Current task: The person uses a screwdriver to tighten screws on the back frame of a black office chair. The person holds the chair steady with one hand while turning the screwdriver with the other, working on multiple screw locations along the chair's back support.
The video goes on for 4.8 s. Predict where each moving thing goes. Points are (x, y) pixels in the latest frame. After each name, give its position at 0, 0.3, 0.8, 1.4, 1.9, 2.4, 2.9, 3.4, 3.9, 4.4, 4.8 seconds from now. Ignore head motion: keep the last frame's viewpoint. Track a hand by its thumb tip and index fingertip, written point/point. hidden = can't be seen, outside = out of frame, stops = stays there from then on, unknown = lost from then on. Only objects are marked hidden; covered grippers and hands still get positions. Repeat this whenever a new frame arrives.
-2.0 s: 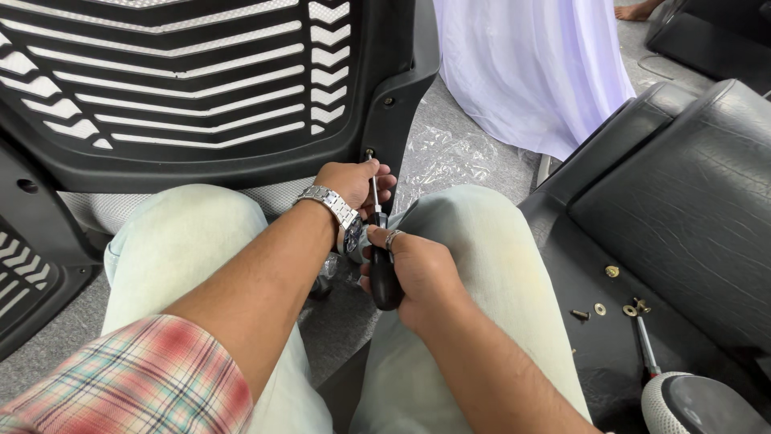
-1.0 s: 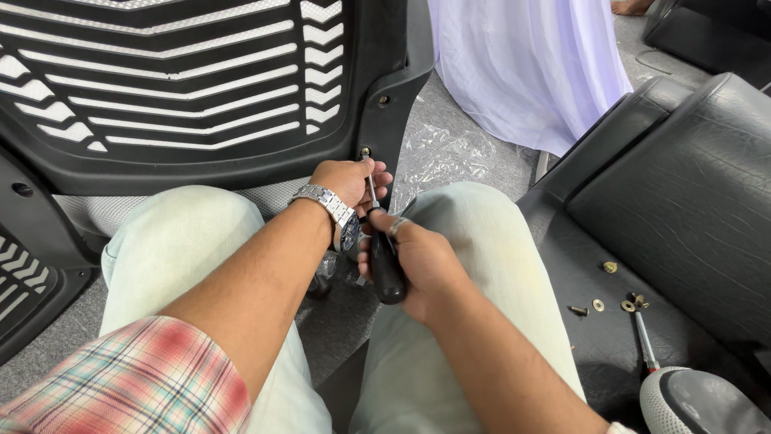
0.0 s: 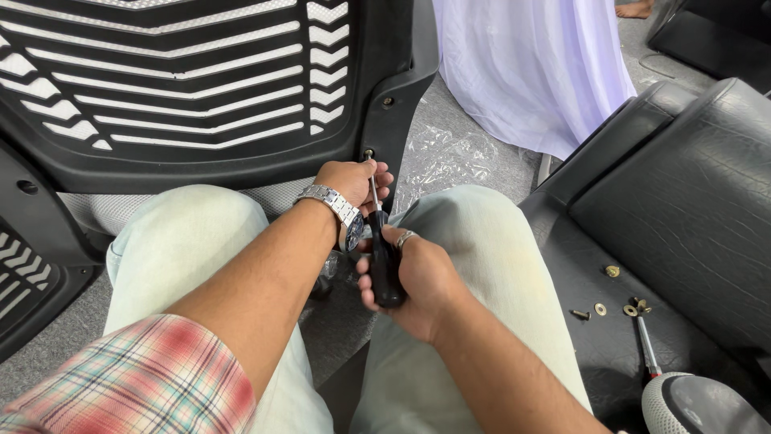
right hand: (388, 228)/(363, 249) (375, 225)/(370, 236) (390, 226)/(366, 241) (377, 223)/(373, 232) (390, 217)/(372, 230) (392, 218)/(369, 235) (371, 226)/(376, 235) (381, 222)/(367, 236) (373, 218)/(371, 231) (389, 218)/(369, 238) (377, 215)/(366, 230)

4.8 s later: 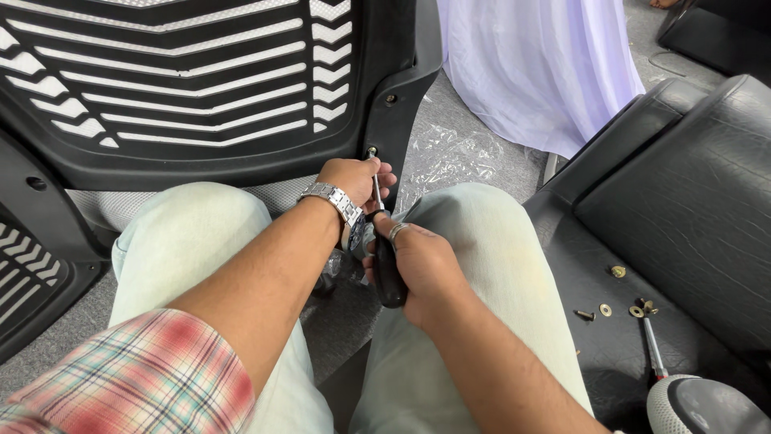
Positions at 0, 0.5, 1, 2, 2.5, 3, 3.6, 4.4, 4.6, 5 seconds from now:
right hand: (382, 214)/(371, 228) (380, 218)/(373, 232) (390, 220)/(367, 240) (387, 221)/(371, 237) (389, 214)/(373, 235) (380, 223)/(372, 238) (391, 221)/(371, 240) (391, 226)/(369, 245) (386, 223)/(367, 240) (371, 225)/(368, 240)

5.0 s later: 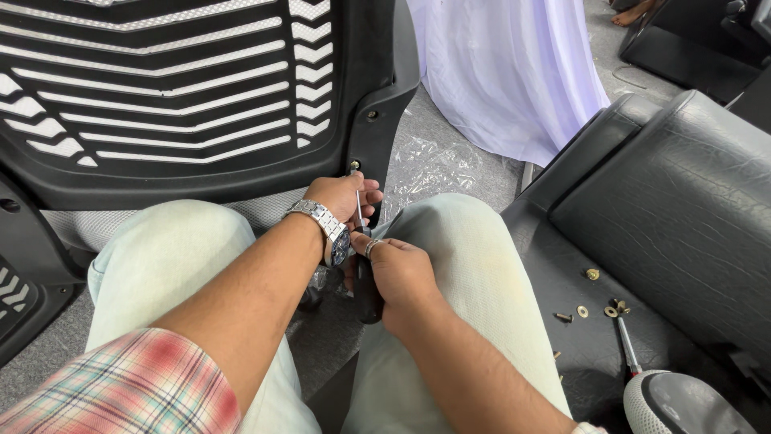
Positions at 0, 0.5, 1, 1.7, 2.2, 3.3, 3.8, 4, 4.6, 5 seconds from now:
left hand: (359, 173)/(378, 187) (359, 172)/(377, 182) (363, 175)/(379, 190) (365, 175)/(379, 191) (362, 175)/(379, 190) (362, 177)/(379, 192) (366, 178)/(369, 199) (366, 179)/(370, 197) (361, 177)/(372, 194) (373, 185)/(374, 205)
right hand: (355, 234)/(353, 248) (372, 228)/(352, 248) (355, 230)/(356, 244) (358, 230)/(357, 242) (377, 227)/(352, 244) (377, 232)/(353, 256) (360, 233)/(354, 248) (354, 235)/(360, 249) (364, 232)/(352, 250) (353, 234)/(362, 245)

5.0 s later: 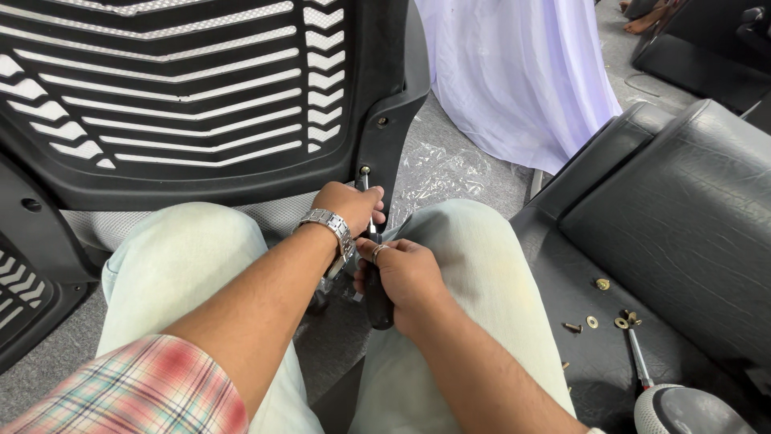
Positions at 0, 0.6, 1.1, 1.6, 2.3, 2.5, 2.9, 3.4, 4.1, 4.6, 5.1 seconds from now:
black-handled screwdriver: (373, 263) (369, 264) (372, 261) (376, 261) (374, 264) (376, 262) (375, 263) (380, 259) (381, 260) (384, 256) (393, 254)
left hand: (380, 190)/(381, 210) (373, 188)/(379, 209) (371, 185)/(383, 206) (373, 181)/(385, 203) (376, 188)/(384, 207) (376, 187)/(385, 206) (363, 170)/(373, 195) (360, 168)/(361, 168) stops
right hand: (360, 239)/(369, 250) (376, 238)/(355, 258) (365, 233)/(359, 247) (366, 236)/(367, 251) (379, 236)/(362, 255) (372, 236)/(360, 250) (370, 239)/(362, 254) (382, 233)/(363, 252) (392, 232)/(361, 245) (388, 225)/(366, 233) (381, 221)/(370, 231)

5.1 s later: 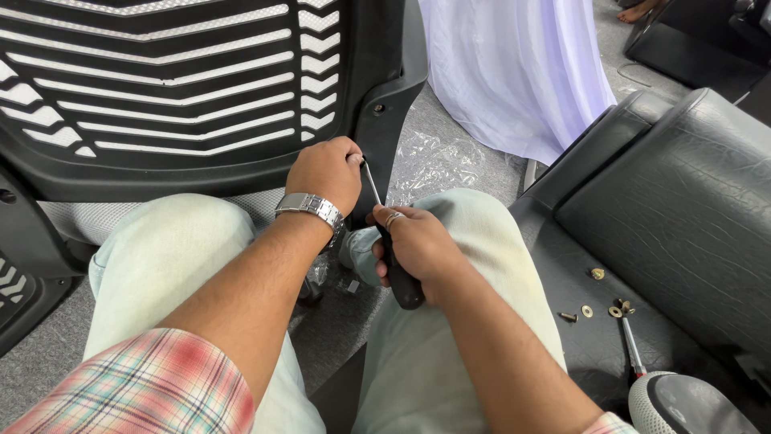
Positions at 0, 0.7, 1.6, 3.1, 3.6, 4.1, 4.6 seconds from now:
left hand: (358, 153)/(357, 159) (356, 169)/(355, 178) (364, 167)/(372, 183) (362, 161)/(361, 158) (360, 163)/(359, 160) (366, 166)/(360, 182) (366, 166)/(366, 187)
right hand: (379, 211)/(367, 222) (380, 224)/(362, 234) (370, 223)/(360, 224) (365, 225)/(364, 223) (363, 227)/(365, 221) (360, 230)/(361, 225) (363, 220)/(358, 222)

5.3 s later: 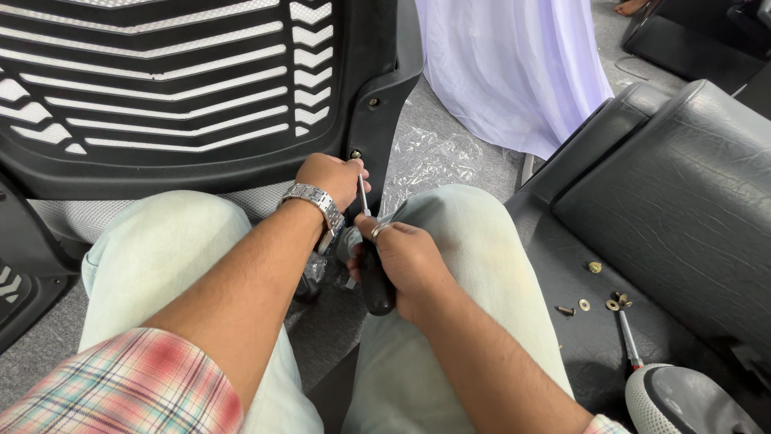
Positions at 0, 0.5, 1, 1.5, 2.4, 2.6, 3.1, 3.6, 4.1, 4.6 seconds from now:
left hand: (360, 161)/(366, 180) (362, 162)/(369, 184) (363, 161)/(366, 180) (365, 163)/(355, 153) stops
right hand: (360, 216)/(356, 239) (359, 219)/(354, 241) (370, 218)/(355, 244) (379, 221)/(365, 238) (373, 220)/(360, 239) (362, 226)/(364, 241) (373, 228)/(361, 245) (373, 225)/(362, 242) (376, 223)/(361, 237) (360, 230)/(370, 234)

